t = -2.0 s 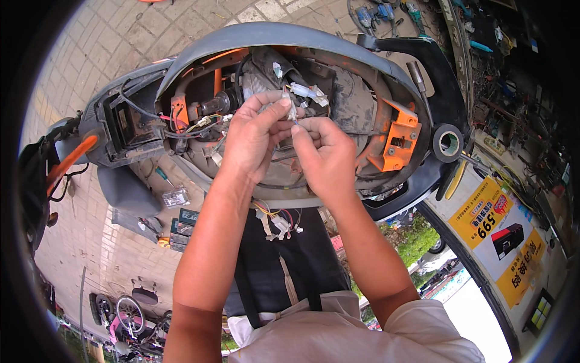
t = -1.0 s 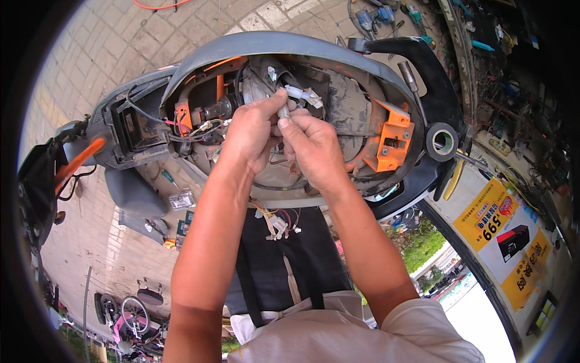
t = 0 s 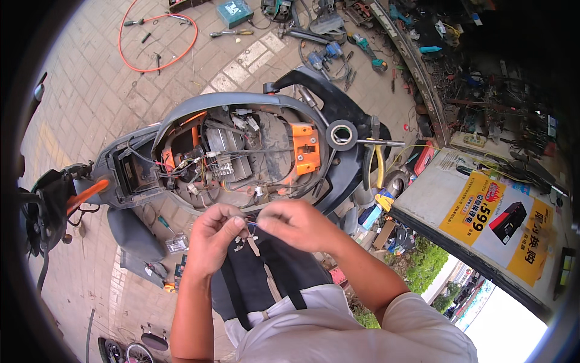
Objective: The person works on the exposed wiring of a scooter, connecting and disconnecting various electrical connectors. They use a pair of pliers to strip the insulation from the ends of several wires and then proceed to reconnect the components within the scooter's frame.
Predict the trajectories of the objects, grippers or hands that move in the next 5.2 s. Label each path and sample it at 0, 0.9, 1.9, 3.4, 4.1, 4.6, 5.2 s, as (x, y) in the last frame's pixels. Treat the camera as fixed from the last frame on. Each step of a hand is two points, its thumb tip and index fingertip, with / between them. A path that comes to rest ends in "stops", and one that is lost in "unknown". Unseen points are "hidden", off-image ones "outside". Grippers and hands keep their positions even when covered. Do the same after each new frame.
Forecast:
small white connector with short wires: (248, 222) (220, 315) outside outside outside outside outside
yellow and black cutting pliers: (374, 159) (378, 201) outside outside outside outside (292, 358)
left hand: (241, 219)/(244, 215) (226, 322)/(218, 308) outside outside outside outside outside
right hand: (270, 212)/(273, 213) (372, 201)/(371, 202) outside outside (281, 354)/outside (288, 354)/outside (309, 344)/(299, 353)

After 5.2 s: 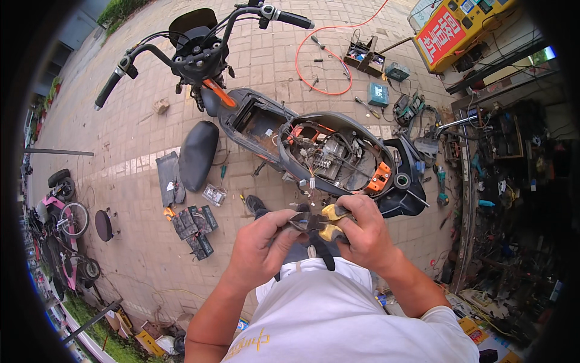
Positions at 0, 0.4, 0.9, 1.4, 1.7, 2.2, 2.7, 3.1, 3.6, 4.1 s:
small white connector with short wires: (293, 223) (296, 223) (295, 224) (304, 228) (301, 225) (300, 231) (304, 228) (295, 213) (287, 209) (291, 209)
yellow and black cutting pliers: (325, 222) (326, 223) (327, 225) (332, 225) (334, 220) (333, 222) (334, 220) (341, 214) (332, 215) (335, 214)
left hand: (295, 231)/(298, 217) (298, 227)/(296, 214) (302, 227)/(303, 209) (296, 226)/(309, 228) (302, 229)/(311, 223) (299, 228)/(305, 228) (303, 226)/(307, 226) (293, 213)/(295, 209) (287, 216)/(287, 208) (290, 214)/(290, 205)
right hand: (334, 234)/(335, 220) (334, 237)/(332, 220) (332, 239)/(333, 223) (336, 237)/(336, 223) (340, 231)/(341, 215) (342, 229)/(339, 212) (342, 228)/(338, 210) (347, 230)/(349, 212) (342, 235)/(341, 217) (346, 236)/(342, 216)

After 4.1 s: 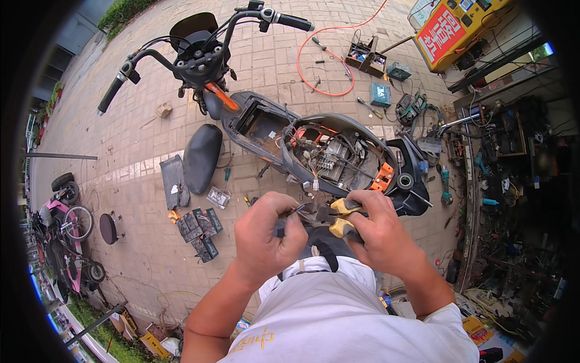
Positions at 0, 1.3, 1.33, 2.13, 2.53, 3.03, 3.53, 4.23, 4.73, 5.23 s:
small white connector with short wires: (294, 211) (299, 222) (299, 222) (295, 236) (300, 233) (298, 228) (299, 239) (228, 231) (208, 251) (221, 237)
yellow and black cutting pliers: (338, 216) (337, 212) (337, 212) (333, 218) (333, 215) (345, 204) (337, 214) (285, 191) (248, 223) (266, 214)
left hand: (292, 216)/(292, 207) (292, 224)/(299, 223) (292, 226)/(299, 224) (293, 235)/(292, 237) (293, 232)/(297, 234) (292, 228)/(298, 230) (296, 237)/(297, 238) (220, 229)/(236, 224) (212, 260)/(199, 241) (226, 246)/(215, 231)
right hand: (349, 238)/(345, 218) (351, 222)/(350, 208) (352, 222)/(350, 208) (345, 226)/(334, 211) (347, 224)/(332, 210) (367, 203)/(368, 192) (348, 216)/(330, 195) (293, 214)/(273, 207) (280, 230)/(263, 219) (304, 221)/(284, 208)

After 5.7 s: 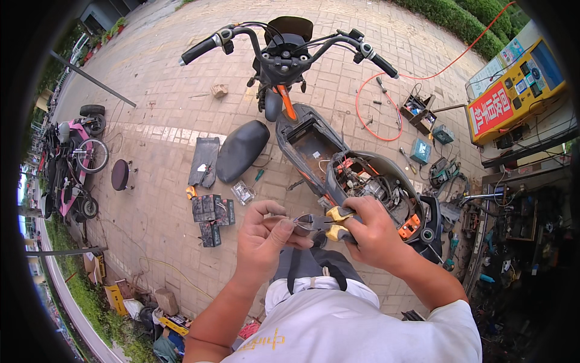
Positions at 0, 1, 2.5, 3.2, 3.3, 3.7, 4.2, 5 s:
small white connector with short wires: (293, 223) (306, 230) (315, 224) (313, 231) (312, 232) (309, 231) stops
yellow and black cutting pliers: (333, 224) (338, 224) (346, 227) (341, 230) (343, 227) (347, 223) (346, 224) (343, 227)
left hand: (287, 223)/(285, 210) (302, 238)/(301, 228) (312, 234)/(308, 219) (309, 234)/(306, 226) (309, 235)/(307, 227) (306, 237)/(305, 224) (308, 238)/(300, 226) (307, 238)/(300, 229)
right hand: (348, 238)/(344, 223) (355, 235)/(352, 222) (360, 243)/(360, 230) (353, 250)/(340, 233) (356, 244)/(348, 225) (364, 239)/(352, 218) (363, 238)/(358, 223) (360, 243)/(354, 226)

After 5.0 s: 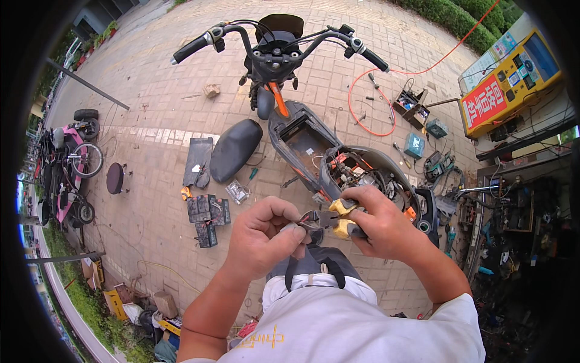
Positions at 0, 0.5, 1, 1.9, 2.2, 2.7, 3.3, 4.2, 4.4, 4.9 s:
small white connector with short wires: (301, 224) (300, 231) (297, 229) (269, 233) (277, 206) (286, 220) (298, 227) (270, 214) (262, 200) (245, 161)
yellow and black cutting pliers: (338, 219) (337, 231) (336, 226) (421, 167) (359, 207) (331, 177) (354, 179) (315, 163) (303, 156) (308, 142)
left hand: (301, 229)/(293, 220) (296, 237)/(296, 226) (295, 234)/(295, 221) (270, 240)/(273, 223) (281, 215)/(277, 194) (296, 232)/(284, 214) (306, 236)/(296, 219) (272, 227)/(266, 200) (264, 211)/(269, 185) (236, 162)/(256, 151)
right hand: (356, 234)/(349, 217) (349, 250)/(338, 239) (351, 246)/(340, 232) (390, 185)/(392, 165) (351, 230)/(339, 217) (308, 216)/(307, 202) (331, 219)/(326, 204) (290, 205)/(294, 190) (275, 198)/(282, 185) (279, 169)/(289, 161)

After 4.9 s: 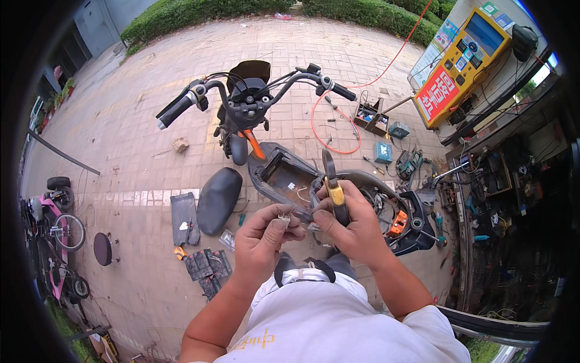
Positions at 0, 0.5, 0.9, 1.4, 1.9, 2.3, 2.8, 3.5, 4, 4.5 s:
small white connector with short wires: (285, 219) (313, 219) (347, 216) (360, 216) (356, 214) (353, 213) (349, 212) (348, 214) (348, 212) (349, 210)
yellow and black cutting pliers: (334, 191) (350, 222) (375, 223) (382, 226) (379, 224) (379, 223) (378, 217) stops
left hand: (279, 222)/(289, 208) (307, 221)/(313, 209) (341, 219)/(348, 207) (356, 217)/(362, 207) (351, 215)/(357, 205) (347, 215)/(355, 203) (340, 207)/(351, 205) (339, 206)/(355, 205) stops
right hand: (318, 218)/(322, 210) (361, 242)/(360, 225) (382, 242)/(384, 227) (388, 244)/(391, 230) (383, 243)/(388, 227) (382, 242)/(388, 224) (386, 231)/(387, 214) (390, 228)/(388, 210) stops

